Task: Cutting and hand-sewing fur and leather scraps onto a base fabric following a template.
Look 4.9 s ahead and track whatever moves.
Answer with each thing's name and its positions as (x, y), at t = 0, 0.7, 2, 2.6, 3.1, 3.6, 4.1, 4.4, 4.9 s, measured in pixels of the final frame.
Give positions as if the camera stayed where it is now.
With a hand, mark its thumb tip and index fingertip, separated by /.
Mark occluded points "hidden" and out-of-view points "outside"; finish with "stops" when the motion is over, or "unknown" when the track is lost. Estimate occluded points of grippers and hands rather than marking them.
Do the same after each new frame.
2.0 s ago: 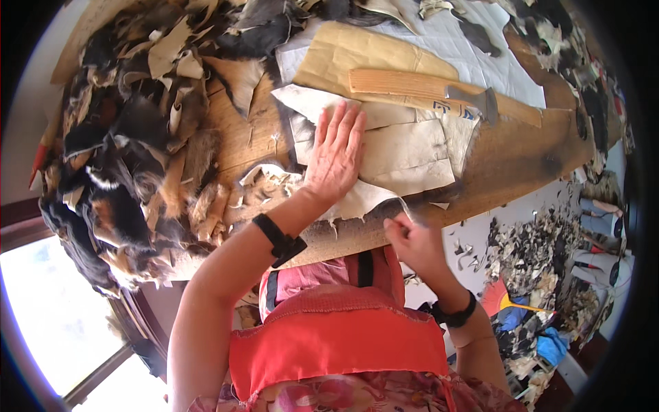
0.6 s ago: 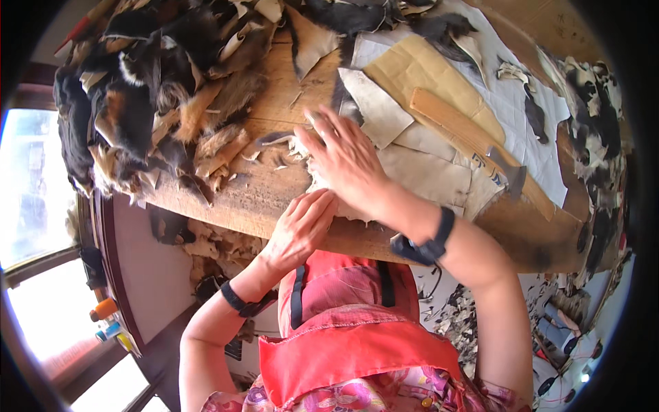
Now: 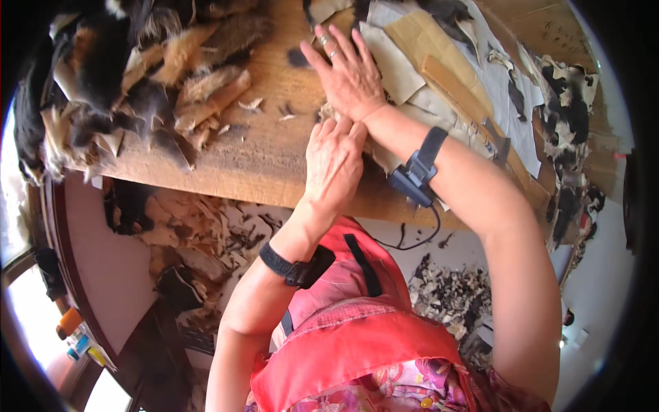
metal fur knife with fan-shaped blade: (498, 144) (498, 144) (487, 127) (477, 120) (334, 163) (319, 152) (327, 152) (359, 176) (358, 184)
ragged white hide scrap with dark fur: (352, 132) (347, 140) (369, 149) (385, 145) (379, 144) (360, 145) (359, 153) (342, 138) (346, 137)
left hand: (350, 151)/(357, 141) (344, 176)/(350, 170) (376, 192)/(378, 142) (377, 164)/(380, 119) (363, 155)/(356, 151) (343, 146)/(334, 140) (350, 145)/(344, 139) (383, 165)/(380, 161) (381, 174)/(379, 171)
right hand: (325, 65)/(303, 44) (313, 70)/(309, 40) (477, 119)/(483, 107) (471, 131)/(480, 114) (414, 168)/(419, 151) (386, 188)/(391, 183) (398, 172)/(401, 175) (399, 173)/(402, 178) (392, 171)/(390, 182)

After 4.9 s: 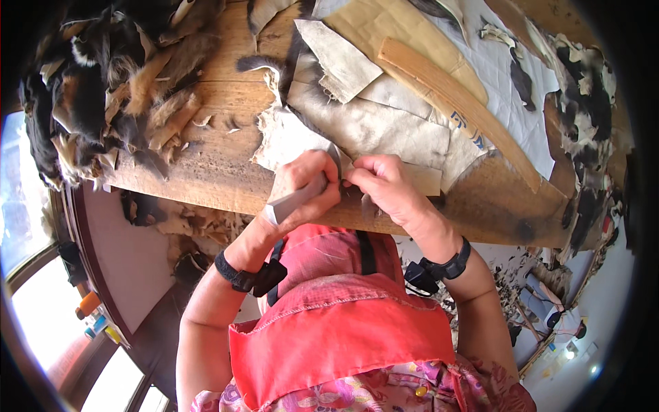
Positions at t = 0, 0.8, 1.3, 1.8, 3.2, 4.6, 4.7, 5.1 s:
metal fur knife with fan-shaped blade: (309, 190) (291, 172) (286, 164) (280, 161) (488, 123) stops
ragged white hide scrap with dark fur: (293, 142) (303, 145) (315, 156) (313, 153) (306, 151) (318, 167) stops
thin fur offcut strip: (366, 198) (363, 244) hidden hidden hidden hidden hidden hidden
left hand: (333, 179)/(327, 176) (325, 157)/(316, 153) (306, 153)/(299, 147) (299, 144)/(291, 141) (292, 134)/(299, 116) (311, 156)/(316, 154) (308, 156)/(312, 153) (313, 156)/(331, 159)
right hand: (348, 175)/(349, 186) (367, 213)/(371, 205) (341, 154)/(345, 149) (348, 158)/(350, 149) (425, 125)/(429, 114) (332, 176)/(338, 179) (328, 174)/(336, 173) (333, 189)/(343, 193)

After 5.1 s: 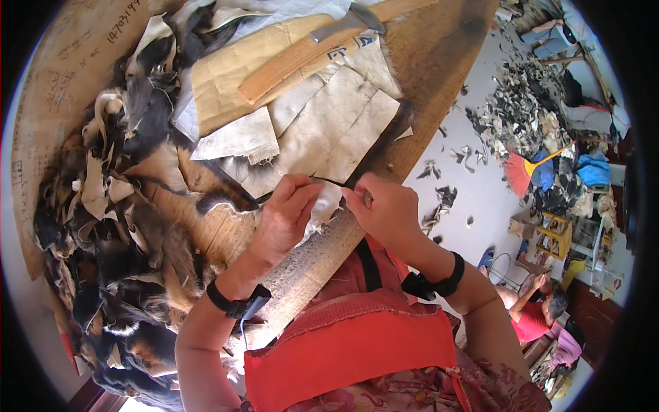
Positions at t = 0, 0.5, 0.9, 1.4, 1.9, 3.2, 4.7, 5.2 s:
ragged white hide scrap with dark fur: (321, 206) (313, 210) (313, 205) (311, 206) (309, 218) (317, 205) stops
needle with white thread: hidden hidden (331, 174) hidden hidden (342, 162) (332, 202) (457, 184)
left hand: (311, 200)/(321, 187) (315, 183)/(325, 168) (316, 177)/(325, 167) (310, 179)/(318, 172) (304, 202)/(311, 194) (318, 177)/(324, 172) (317, 178)/(321, 172) (313, 180)/(321, 173)
right hand: (348, 198)/(356, 190) (336, 193)/(340, 174) (337, 185)/(340, 173) (411, 141)/(418, 133) (514, 35)/(518, 28) (357, 163)/(349, 159) (346, 198)/(343, 193) unknown

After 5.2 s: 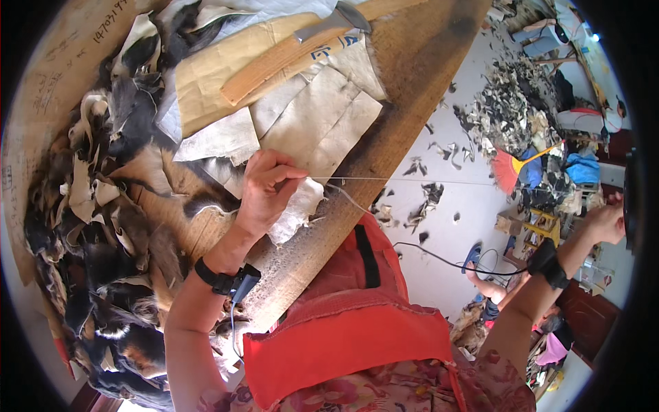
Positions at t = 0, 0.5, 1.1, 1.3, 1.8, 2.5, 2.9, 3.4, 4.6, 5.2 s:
ragged white hide scrap with dark fur: (299, 207) (297, 209) (299, 210) (297, 210) (298, 219) (301, 212) (295, 216) (304, 212) (274, 213) (281, 203)
needle with white thread: (443, 182) (417, 189) (352, 204) (342, 199) (320, 189) (316, 231) (310, 192) (332, 192) (267, 185) (340, 197)
left hand: (295, 180)/(303, 173) (293, 181)/(302, 174) (295, 183)/(304, 173) (300, 188)/(303, 176) (310, 175)/(308, 172) (304, 179)/(305, 171) (303, 183)/(305, 175) (303, 185)/(309, 189) (251, 201)/(247, 189) (251, 193)/(247, 188)

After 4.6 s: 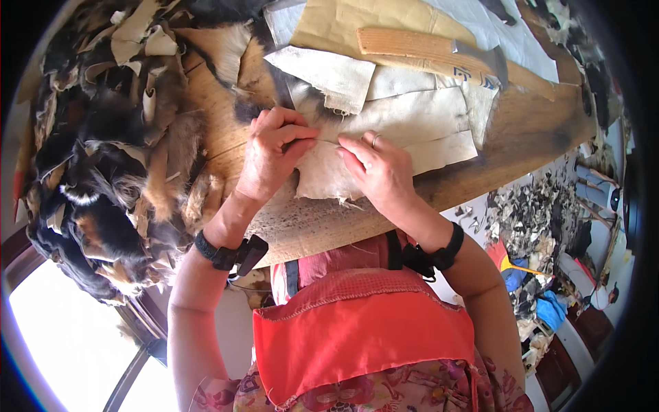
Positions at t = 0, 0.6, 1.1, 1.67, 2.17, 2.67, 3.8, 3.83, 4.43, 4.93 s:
ragged white hide scrap with dark fur: (322, 172) (334, 167) (332, 172) (344, 163) (336, 169) (331, 164) (343, 172) (341, 174) (323, 181) (330, 173)
needle with white thread: (336, 143) (391, 200) (390, 202) (380, 201) (500, 220) (487, 231) (314, 225) (311, 217) (343, 202) (332, 219)
left hand: (309, 146)/(314, 133) (313, 139)/(313, 132) (309, 139)/(313, 133) (315, 146)/(316, 136) (310, 142)/(311, 130) (376, 197)/(378, 188) (313, 143)/(310, 141) (314, 146)/(310, 144) (315, 154)/(310, 152) (308, 150)/(318, 140)
right hand: (343, 153)/(345, 142) (342, 123)/(333, 119) (332, 139)/(329, 106) (296, 180)/(295, 175) unknown

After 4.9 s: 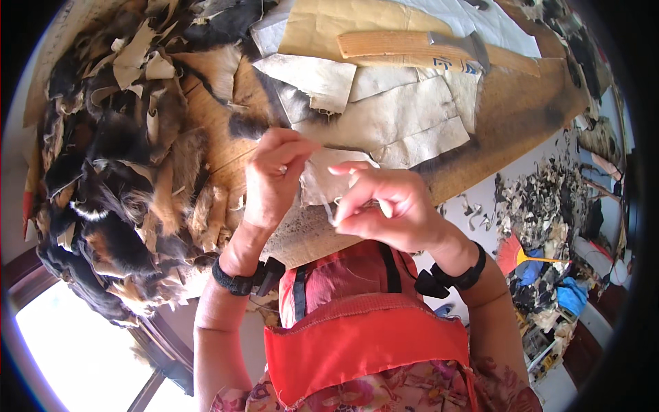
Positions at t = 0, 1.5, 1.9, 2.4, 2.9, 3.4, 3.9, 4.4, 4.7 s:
metal fur knife with fan-shaped blade: (465, 45) (465, 45) (465, 45) (465, 45) (465, 45) (453, 52) (478, 30) (405, 147) (399, 151)
ragged white hide scrap with dark fur: (327, 175) (341, 170) (341, 170) (341, 170) (341, 170) (341, 170) (325, 176) stops
pointed triangular white hide piece: (314, 79) (314, 79) (314, 79) (314, 79) (314, 79) (244, 92) (237, 105) stops
left hand: (304, 156)/(313, 145) (386, 175)/(354, 126) (351, 164)/(321, 125) (370, 167)/(323, 126) (357, 164)/(321, 117) (236, 120)/(232, 101) (355, 168)/(353, 163) stops
right hand: (345, 225)/(348, 221) (580, 112)/(585, 105) (365, 135)/(360, 128) (372, 150)/(365, 136) (386, 131)/(382, 117) (459, 62)/(458, 45) (462, 7)/(458, 23) (389, 140)/(374, 147) (386, 150)/(373, 157)

